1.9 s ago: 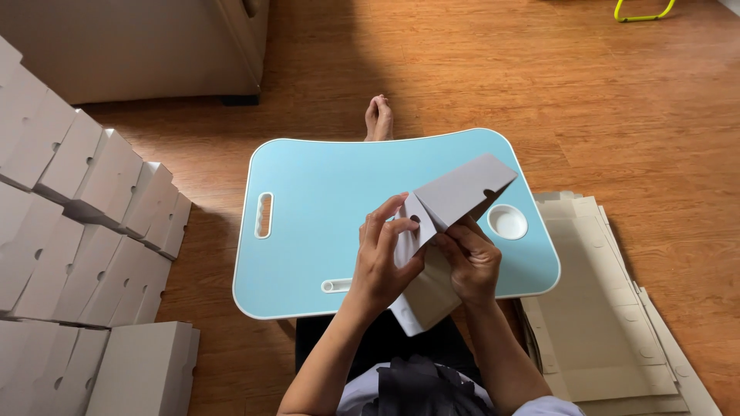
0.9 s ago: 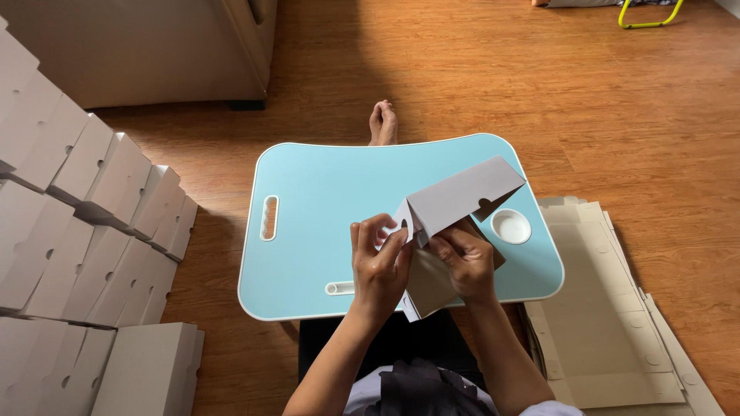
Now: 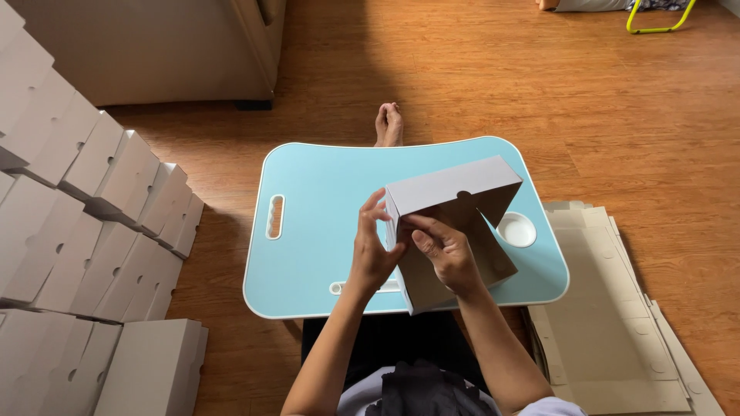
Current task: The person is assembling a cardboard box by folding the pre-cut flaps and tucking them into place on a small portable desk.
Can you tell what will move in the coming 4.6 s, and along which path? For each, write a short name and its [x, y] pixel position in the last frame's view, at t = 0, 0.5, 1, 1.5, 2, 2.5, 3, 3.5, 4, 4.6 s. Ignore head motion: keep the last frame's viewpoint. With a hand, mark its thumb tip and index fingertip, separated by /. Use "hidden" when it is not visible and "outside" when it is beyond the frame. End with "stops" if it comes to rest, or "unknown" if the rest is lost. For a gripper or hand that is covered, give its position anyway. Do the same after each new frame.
white cardboard box: [451, 233] [450, 231] [405, 192] [408, 192] [406, 200] [405, 204] [402, 207] [406, 212] [407, 210] [419, 226]
left hand: [406, 233]/[387, 223] [405, 232]/[386, 183] [349, 178]/[357, 188] [353, 175]/[356, 187] [352, 192]/[357, 175] [346, 196]/[358, 180] [347, 197]/[356, 187] [330, 199]/[343, 175] [326, 191]/[338, 173] [380, 237]/[367, 196]
right hand: [415, 235]/[405, 219] [518, 252]/[527, 226] [443, 175]/[439, 184] [447, 177]/[440, 188] [450, 183]/[443, 185] [443, 191]/[448, 188] [436, 198]/[441, 182] [436, 197]/[436, 174] stops

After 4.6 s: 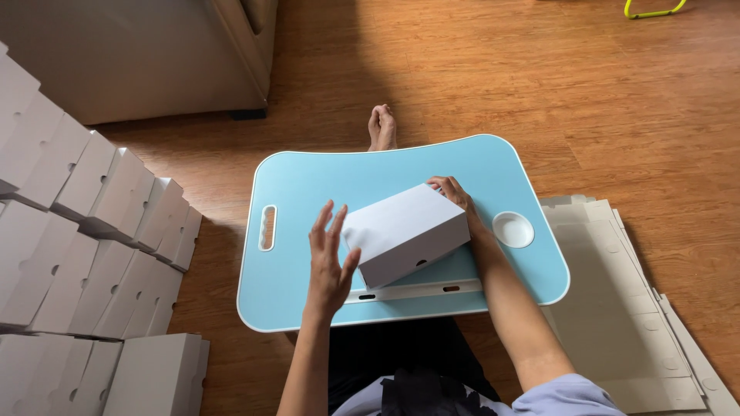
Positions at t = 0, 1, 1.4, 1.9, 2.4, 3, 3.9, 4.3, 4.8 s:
left hand: [363, 248]/[349, 207] [371, 287]/[342, 253] [364, 282]/[335, 248] [360, 278]/[335, 243] [362, 277]/[335, 240] [363, 271]/[335, 245] [374, 272]/[372, 272] [375, 273]/[376, 277] [376, 275]/[380, 267]
right hand: [426, 199]/[425, 180] [456, 188]/[450, 173] [401, 278]/[401, 238] [385, 265]/[361, 245] [383, 270]/[363, 247] [383, 272]/[368, 247] [381, 273]/[381, 242] stops

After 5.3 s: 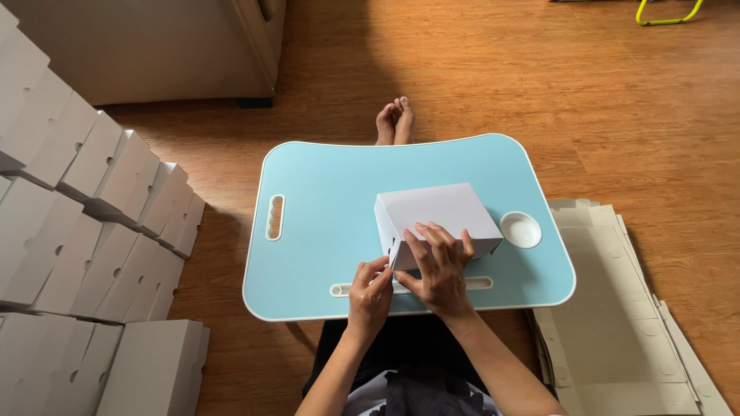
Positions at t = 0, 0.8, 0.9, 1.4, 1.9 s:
left hand: [389, 272]/[399, 262] [386, 275]/[399, 264] [386, 275]/[397, 263] [374, 274]/[382, 275] [370, 266]/[366, 247]
right hand: [389, 267]/[403, 231] [388, 274]/[408, 233] [390, 272]/[408, 233] [391, 280]/[391, 250] [460, 251]/[475, 229]

